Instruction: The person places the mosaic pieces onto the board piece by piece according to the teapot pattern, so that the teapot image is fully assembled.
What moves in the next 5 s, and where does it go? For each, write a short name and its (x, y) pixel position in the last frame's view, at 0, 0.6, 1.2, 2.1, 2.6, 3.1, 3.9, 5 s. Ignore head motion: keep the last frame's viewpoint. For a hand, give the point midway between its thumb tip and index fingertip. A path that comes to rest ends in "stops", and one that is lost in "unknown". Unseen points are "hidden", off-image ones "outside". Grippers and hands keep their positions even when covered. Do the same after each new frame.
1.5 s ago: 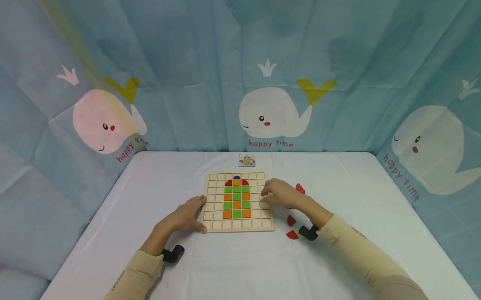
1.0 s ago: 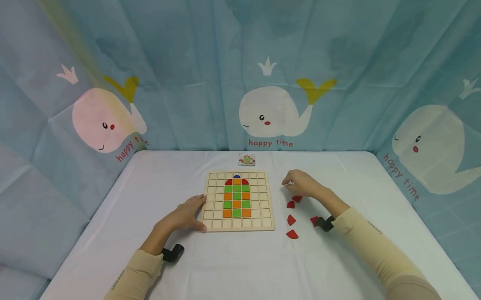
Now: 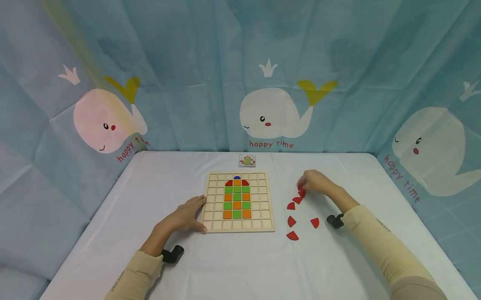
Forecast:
red quarter-circle mosaic piece: (300, 187) (302, 185) (301, 184) (275, 181) (260, 182) (243, 183) (219, 190) (210, 198)
right hand: (297, 188) (299, 187) (297, 186) (271, 184) (254, 185) (238, 187) (214, 193) (205, 200)

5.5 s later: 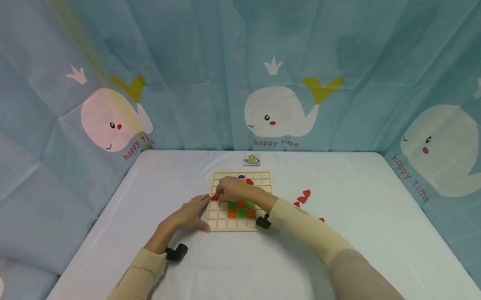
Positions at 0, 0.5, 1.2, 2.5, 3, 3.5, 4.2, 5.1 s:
red quarter-circle mosaic piece: (307, 193) (307, 193) hidden (308, 192) (307, 190) (293, 185) (264, 183) (228, 191)
right hand: (213, 199) (244, 197) (292, 192) (304, 195) (302, 193) (288, 188) (258, 186) (222, 194)

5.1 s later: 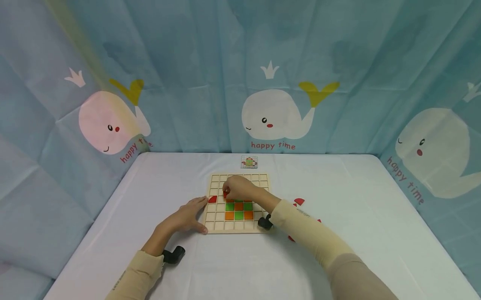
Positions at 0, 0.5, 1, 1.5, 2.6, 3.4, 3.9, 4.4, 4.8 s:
red quarter-circle mosaic piece: (299, 201) (299, 201) (299, 201) hidden (298, 200) (299, 201) (299, 198) (287, 195) (263, 190)
right hand: (219, 196) (214, 200) (215, 198) (241, 187) (294, 204) (295, 202) (294, 203) (281, 198) (257, 194)

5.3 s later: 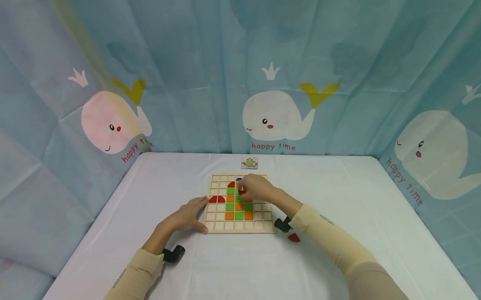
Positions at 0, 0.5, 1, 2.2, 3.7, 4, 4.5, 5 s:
red quarter-circle mosaic piece: (242, 192) (224, 200) (220, 205) stops
right hand: (234, 196) (217, 206) (214, 210) (215, 207) (288, 212) (288, 213) (289, 213) (286, 204)

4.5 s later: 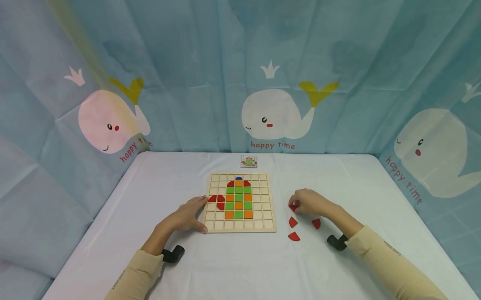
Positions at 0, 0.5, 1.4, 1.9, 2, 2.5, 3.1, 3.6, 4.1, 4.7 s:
red quarter-circle mosaic piece: (293, 207) (291, 200) (270, 185) (262, 185) (261, 186) (255, 189) stops
right hand: (288, 212) (285, 203) (264, 188) (256, 188) (255, 189) (249, 192) (249, 192) (269, 191) (299, 209) (311, 226)

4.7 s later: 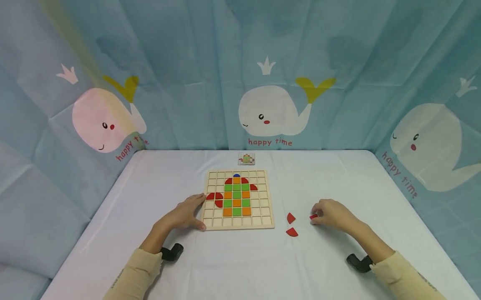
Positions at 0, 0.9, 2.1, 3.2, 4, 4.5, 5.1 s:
red quarter-circle mosaic piece: (314, 217) (315, 215) (288, 197) (262, 194) stops
right hand: (309, 222) (310, 221) (283, 199) (256, 197) (264, 196) (282, 211) (285, 222)

